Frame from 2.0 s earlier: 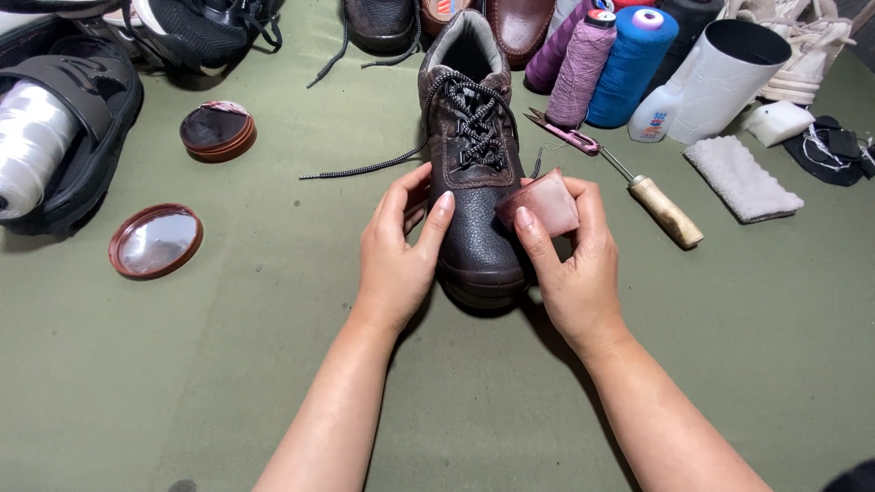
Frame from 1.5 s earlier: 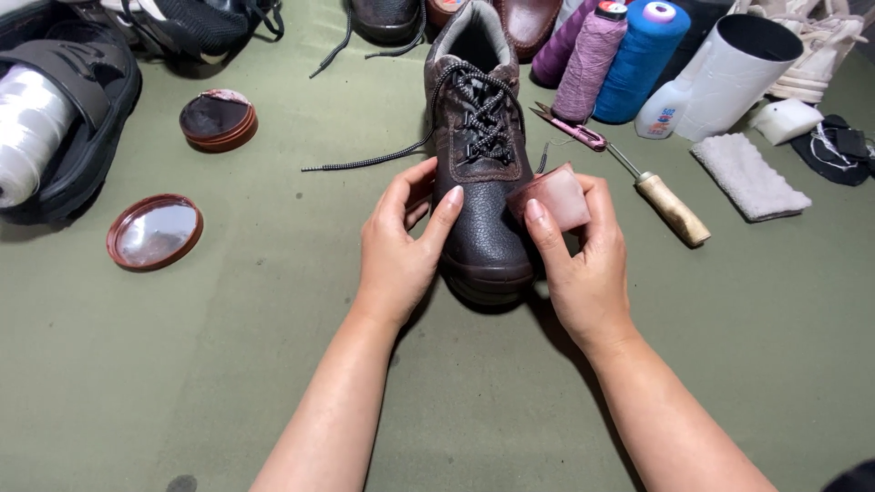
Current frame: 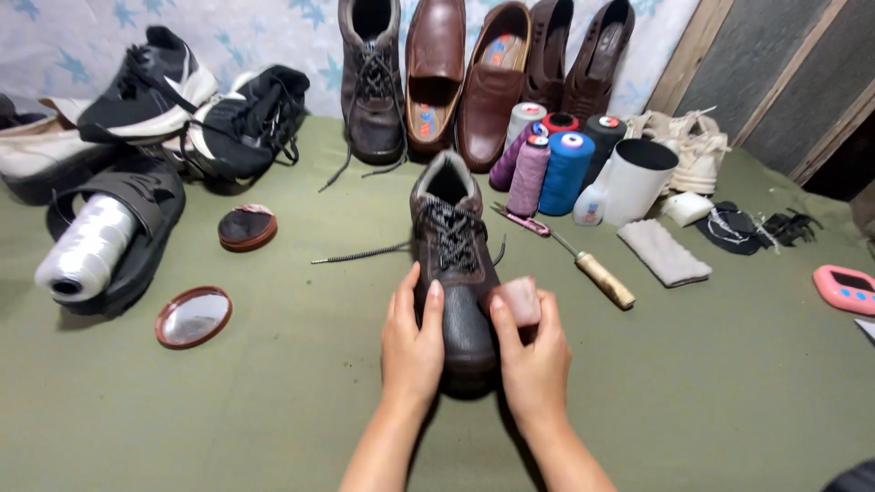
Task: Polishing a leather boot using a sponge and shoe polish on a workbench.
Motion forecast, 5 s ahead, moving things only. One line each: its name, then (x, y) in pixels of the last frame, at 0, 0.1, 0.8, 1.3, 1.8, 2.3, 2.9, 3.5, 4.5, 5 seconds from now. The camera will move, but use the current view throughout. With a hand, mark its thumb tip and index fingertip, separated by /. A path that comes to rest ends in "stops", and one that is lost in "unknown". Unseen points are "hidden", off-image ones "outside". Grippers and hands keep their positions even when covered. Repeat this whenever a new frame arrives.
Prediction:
polish-stained sponge: (514, 302) (516, 311) (518, 321) (514, 325) (494, 336) (496, 341) (510, 335) (509, 327) (483, 333) (482, 336)
dark leather lace-up boot: (455, 271) (456, 277) (459, 288) stops
left hand: (432, 290)/(419, 267) (431, 296)/(419, 273) (429, 308)/(415, 280) (432, 322)/(410, 293) (432, 323)/(412, 294) (403, 323)/(410, 292) (418, 323)/(414, 296) (417, 323)/(413, 295) (419, 325)/(414, 296) (506, 348)/(456, 303)
right hand: (497, 304)/(511, 305) (496, 312)/(514, 314) (501, 322)/(511, 324) (491, 331)/(510, 320) (476, 342)/(498, 320) (479, 348)/(499, 328) (488, 341)/(508, 323) (488, 336)/(518, 326) (474, 346)/(496, 302) (464, 362)/(496, 323)

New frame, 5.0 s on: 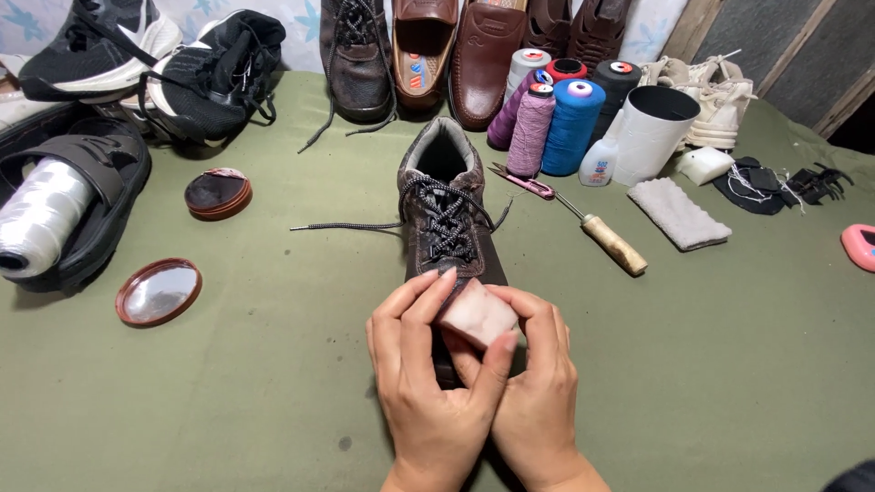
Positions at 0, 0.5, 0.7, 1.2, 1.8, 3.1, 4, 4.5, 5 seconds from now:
polish-stained sponge: (477, 314) (410, 295) (440, 293) (444, 307) (422, 295) (412, 316) (479, 333) (397, 324) (398, 331)
left hand: (505, 331)/(445, 278) (432, 308)/(396, 252) (439, 310)/(431, 258) (450, 324)/(446, 282) (426, 313)/(412, 288) (422, 332)/(403, 323) (472, 341)/(468, 335) (400, 339)/(396, 329) (393, 350)/(403, 327)
right hand: (457, 341)/(494, 297) (428, 358)/(486, 266) (429, 364)/(494, 266) (426, 382)/(491, 268) (416, 384)/(490, 268) (420, 385)/(486, 271) (445, 369)/(486, 272) (417, 386)/(486, 271) (425, 410)/(513, 275)

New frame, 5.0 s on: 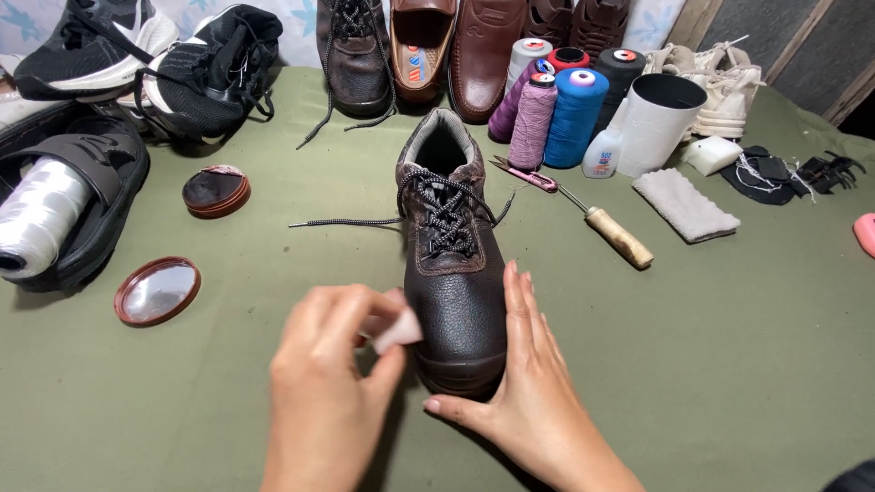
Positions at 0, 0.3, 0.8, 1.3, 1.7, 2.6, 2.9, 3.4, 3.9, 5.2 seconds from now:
polish-stained sponge: (396, 327) (469, 350) (448, 344) (428, 328) (381, 295) (477, 352) (501, 358) (430, 300) (462, 342) (454, 314)
left hand: (392, 346)/(401, 322) (454, 376)/(464, 337) (436, 373)/(440, 332) (417, 355)/(418, 321) (378, 318)/(364, 294) (456, 357)/(461, 358) (470, 362)/(479, 359) (417, 318)/(424, 295) (445, 370)/(459, 342) (450, 324)/(445, 322)
right hand: (426, 406)/(514, 269) (445, 406)/(521, 277) (436, 406)/(516, 279) (427, 410)/(514, 278) (428, 412)/(513, 277) (449, 394)/(514, 279) (466, 392)/(513, 281) (432, 409)/(513, 279) (442, 400)/(513, 279) (433, 406)/(513, 278)

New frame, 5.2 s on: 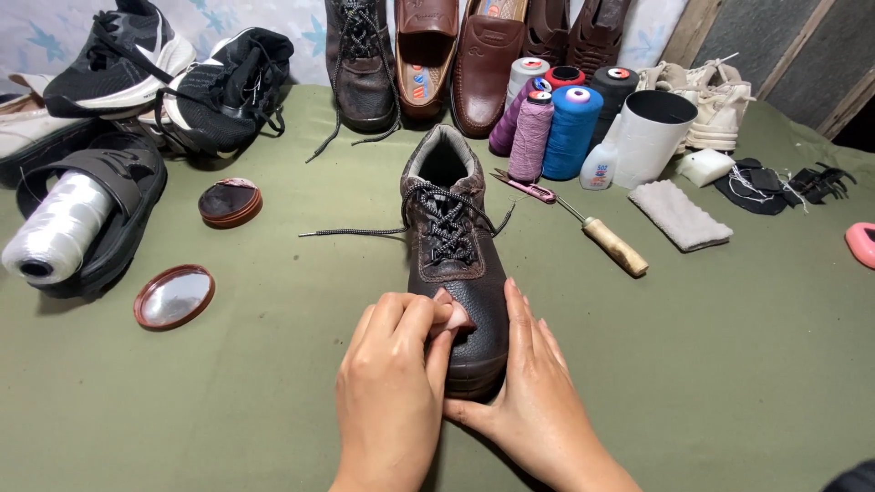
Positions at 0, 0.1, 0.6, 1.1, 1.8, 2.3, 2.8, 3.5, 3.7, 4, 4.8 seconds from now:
polish-stained sponge: (455, 316) (455, 316) (455, 318) (461, 305) (471, 271) (487, 315) (478, 277) (487, 315) (494, 280) (484, 301) (491, 310)
left hand: (452, 325)/(448, 323) (452, 327)/(445, 326) (455, 327)/(448, 330) (462, 305)/(449, 310) (467, 268)/(456, 280) (476, 317)/(467, 331) (477, 286)/(464, 277) (482, 321)/(471, 323) (496, 281)/(487, 291) (483, 305)/(471, 321) (487, 313)/(478, 324)
right hand: (436, 406)/(512, 283) (435, 408)/(513, 283) (433, 409)/(514, 284) (432, 406)/(513, 286) (440, 407)/(513, 284) (454, 388)/(513, 285) (448, 401)/(512, 285) (452, 390)/(513, 287) (450, 395)/(509, 282) (452, 394)/(513, 286) (460, 387)/(512, 288)

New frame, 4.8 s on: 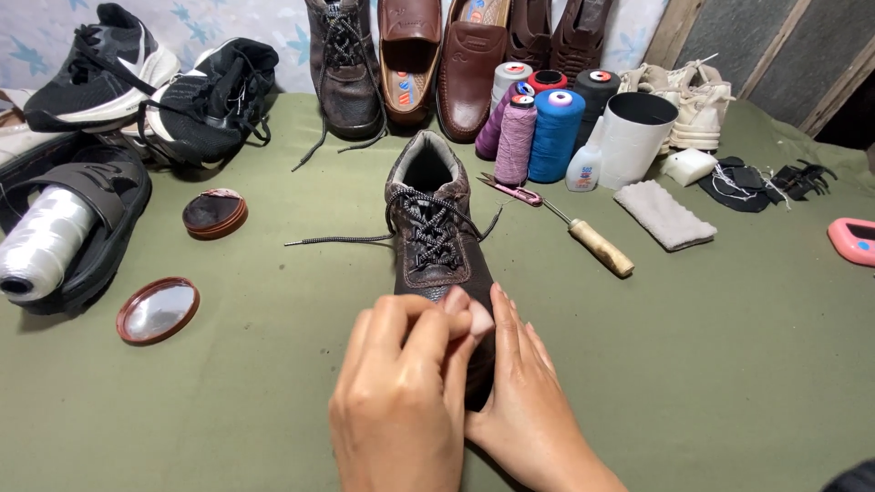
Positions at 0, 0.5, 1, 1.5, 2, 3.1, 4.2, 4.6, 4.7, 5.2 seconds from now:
polish-stained sponge: (472, 314) (458, 316) (456, 279) (456, 281) (455, 280) (421, 284) (478, 289) (482, 303) (480, 299) (418, 280)
left hand: (468, 318)/(459, 329) (459, 320)/(449, 330) (459, 284)/(452, 290) (460, 286)/(450, 294) (461, 290)/(452, 294) (421, 305)/(417, 302) (474, 306)/(460, 315) (483, 310)/(475, 320) (477, 308)/(469, 310) (413, 302)/(412, 299)
right hand: (448, 392)/(497, 291) (440, 404)/(495, 290) (437, 404)/(496, 288) (436, 405)/(496, 288) (437, 410)/(496, 288) (421, 417)/(498, 289) (438, 399)/(494, 289) (442, 396)/(498, 290) (440, 400)/(496, 292) (421, 420)/(498, 289)

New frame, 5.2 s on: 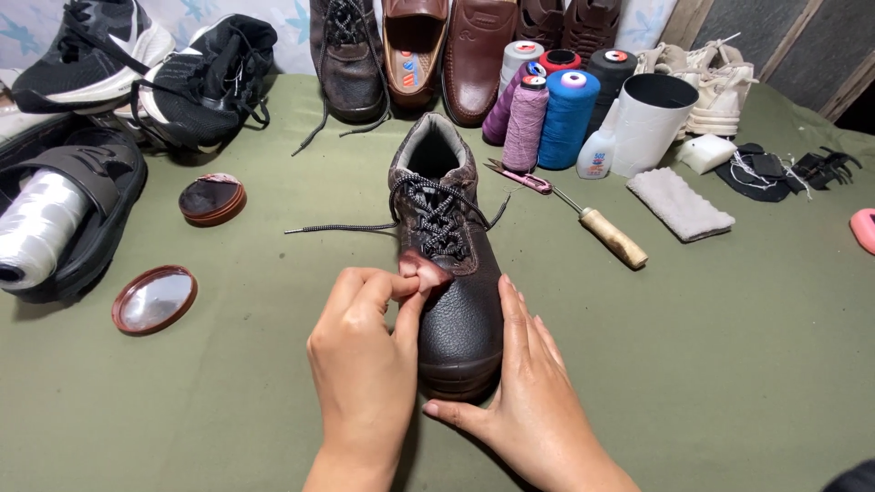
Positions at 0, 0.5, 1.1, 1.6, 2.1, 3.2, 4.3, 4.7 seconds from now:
polish-stained sponge: (424, 271) (451, 321) (456, 320) (457, 323) (457, 265) (516, 249) (498, 208) (486, 209)
dark leather lace-up boot: (443, 254) (443, 256) (443, 256) (440, 252) (432, 223) (445, 249) (433, 174) (433, 171)
left hand: (419, 293)/(418, 290) (444, 326)/(444, 328) (453, 324)/(448, 325) (446, 329)/(443, 326) (455, 275)/(450, 277) (426, 273)/(402, 252) (402, 194)/(394, 181) (412, 194)/(395, 178)
right hand: (426, 414)/(507, 280) (424, 411)/(507, 282) (431, 410)/(508, 282) (433, 414)/(508, 282) (483, 395)/(530, 257) (524, 256)/(522, 260) (490, 212)/(508, 186) (476, 212)/(487, 184)

